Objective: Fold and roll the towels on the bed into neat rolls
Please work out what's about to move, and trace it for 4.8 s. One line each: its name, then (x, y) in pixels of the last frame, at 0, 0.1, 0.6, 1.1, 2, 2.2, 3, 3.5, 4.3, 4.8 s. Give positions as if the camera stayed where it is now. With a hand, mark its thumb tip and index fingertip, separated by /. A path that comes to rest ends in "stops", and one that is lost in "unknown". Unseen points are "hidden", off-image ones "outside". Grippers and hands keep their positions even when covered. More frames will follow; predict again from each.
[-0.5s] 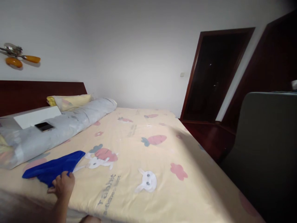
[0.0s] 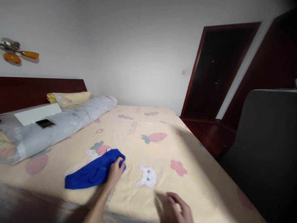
blue towel: (97, 171) (110, 174) (123, 180) (134, 180) (148, 161) (148, 167) (146, 183) (145, 175) stops
left hand: (125, 163)/(124, 162) (138, 168)/(136, 168) (153, 189)/(148, 192) (133, 168)/(132, 168) (96, 148)/(96, 146) unknown

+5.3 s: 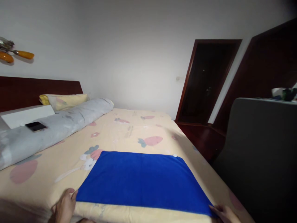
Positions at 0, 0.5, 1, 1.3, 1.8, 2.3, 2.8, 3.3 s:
left hand: (75, 191)/(74, 192) (132, 181)/(135, 170) (98, 185)/(95, 175) (102, 180)/(101, 170) (126, 161)/(125, 155) (105, 157)/(103, 153) (134, 159)/(135, 153) (101, 158)/(99, 153)

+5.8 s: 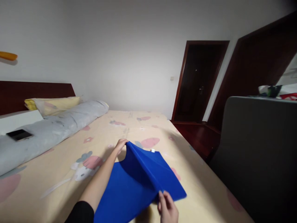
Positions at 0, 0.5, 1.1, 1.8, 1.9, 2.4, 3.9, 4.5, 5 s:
blue towel: (137, 177) (134, 155) (133, 158) (132, 134) (131, 139) (133, 177) (132, 182) stops
left hand: (130, 139)/(130, 139) (106, 130)/(108, 128) (102, 132)/(100, 132) (108, 123)/(107, 125) (106, 136)/(105, 136) (102, 204)/(104, 204) (128, 177)/(130, 166) (122, 168)/(123, 160) (123, 161)/(121, 155)
right hand: (162, 187)/(159, 190) (167, 137)/(165, 133) (162, 133)/(164, 135) (155, 125)/(156, 127) (155, 136)/(156, 137) (161, 202)/(162, 208) (135, 177)/(132, 168) (134, 170)/(134, 162) (141, 160)/(145, 155)

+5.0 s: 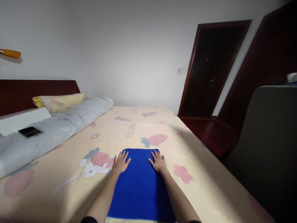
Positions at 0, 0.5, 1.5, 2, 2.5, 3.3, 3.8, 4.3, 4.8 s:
blue towel: (140, 180) (140, 180) (140, 180) (142, 182) (142, 176) (142, 176) (141, 173) (140, 170) (140, 171)
left hand: (130, 159)/(128, 152) (131, 157)/(128, 150) (118, 211)/(123, 195) (106, 213)/(116, 207) (111, 192)/(117, 189) (129, 205)/(134, 189) (112, 195)/(118, 191) (123, 187)/(130, 177) (122, 191)/(126, 177)
right hand: (149, 158)/(152, 152) (150, 157)/(153, 151) (161, 209)/(158, 190) (173, 218)/(165, 210) (171, 195)/(168, 194) (156, 208)/(150, 192) (167, 192)/(163, 190) (155, 189)/(151, 178) (160, 191)/(157, 177)

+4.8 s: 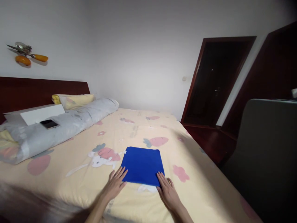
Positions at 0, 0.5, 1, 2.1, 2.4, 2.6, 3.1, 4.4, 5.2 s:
blue towel: (142, 166) (142, 165) (142, 168) (143, 167) (142, 165) (142, 169) (142, 171) (143, 173) (142, 170)
left hand: (125, 181)/(128, 170) (118, 177)/(125, 173) (118, 174)/(122, 172) (120, 176)/(127, 168) (118, 174)/(126, 169) (117, 176)/(124, 173) (124, 175)/(128, 164) (120, 170)/(123, 169) (131, 176)/(134, 164)
right hand: (158, 186)/(156, 173) (166, 184)/(162, 181) (166, 178)/(163, 177) (164, 183)/(160, 173) (165, 179)/(161, 173) (166, 179)/(163, 177) (162, 176)/(157, 168) (165, 171)/(163, 169) (151, 177)/(151, 164)

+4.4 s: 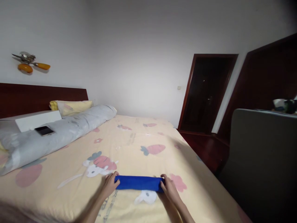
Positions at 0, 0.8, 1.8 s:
blue towel: (139, 183) (138, 180) (142, 172)
left hand: (116, 180)/(119, 179) (128, 187)/(131, 173) (123, 185)/(127, 180)
right hand: (162, 181)/(160, 179) (148, 188)/(148, 174) (164, 167)/(159, 163)

